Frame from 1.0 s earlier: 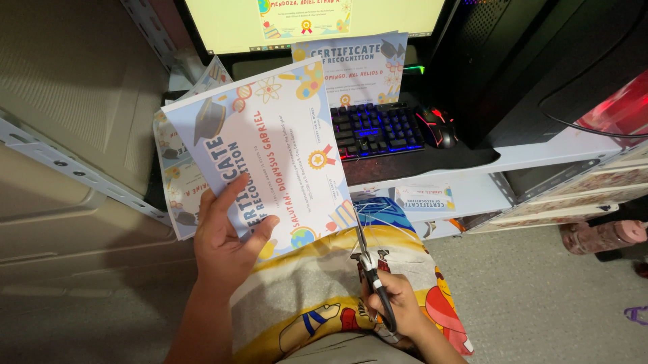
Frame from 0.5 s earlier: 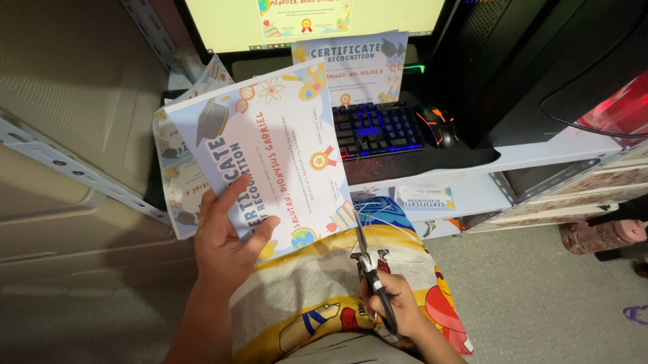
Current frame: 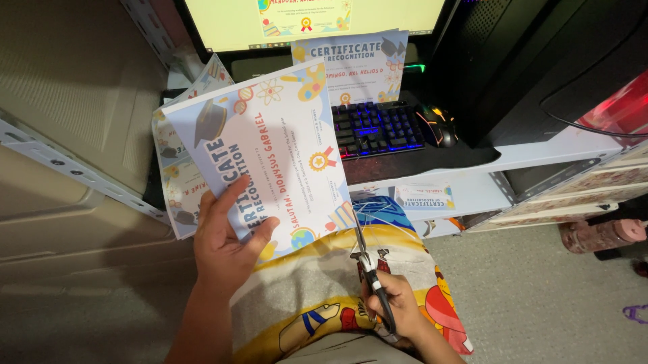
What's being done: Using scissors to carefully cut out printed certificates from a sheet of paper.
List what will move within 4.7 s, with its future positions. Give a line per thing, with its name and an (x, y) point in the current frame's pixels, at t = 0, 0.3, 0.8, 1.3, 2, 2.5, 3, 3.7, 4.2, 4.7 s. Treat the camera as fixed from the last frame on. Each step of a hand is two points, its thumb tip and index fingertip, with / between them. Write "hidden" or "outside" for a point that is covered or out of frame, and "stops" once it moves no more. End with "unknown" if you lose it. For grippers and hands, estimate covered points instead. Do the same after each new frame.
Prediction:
printed certificate of recognition: (267, 158) (267, 158) (267, 159) (274, 164) (276, 165) (284, 170) (286, 173) (290, 175) (292, 176) (287, 173)
left hand: (272, 221)/(244, 181) (272, 222)/(244, 182) (273, 223)/(244, 181) (276, 226)/(250, 186) (276, 225)/(251, 184) (280, 228)/(257, 187) (282, 230)/(258, 188) (285, 232)/(266, 191) (286, 232)/(267, 192) (283, 230)/(261, 189)

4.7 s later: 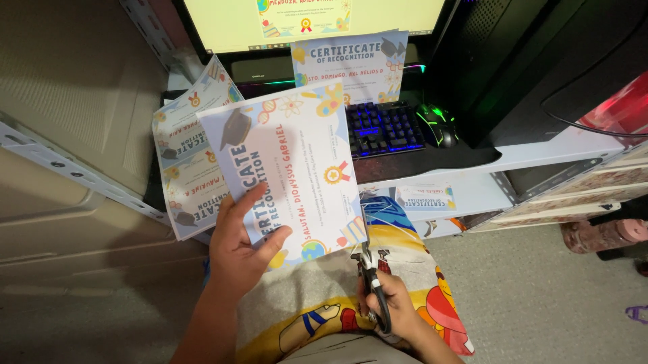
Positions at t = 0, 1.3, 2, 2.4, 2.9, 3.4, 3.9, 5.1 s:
printed certificate of recognition: (288, 174) (306, 188) (305, 188) (314, 195) (313, 194) (316, 207) (316, 206) (323, 213)
left hand: (284, 231)/(261, 190) (294, 240)/(277, 199) (295, 240)/(277, 200) (298, 245)/(285, 202) (298, 247)/(284, 204) (306, 251)/(299, 213) (305, 251)/(298, 213) (309, 257)/(303, 216)
right hand: (369, 297)/(361, 298) (371, 294)/(361, 296) (370, 294)/(362, 298) (374, 292)/(360, 287) (372, 289)/(361, 290) (370, 290)/(354, 272) (368, 288)/(354, 266) (367, 288)/(356, 283)

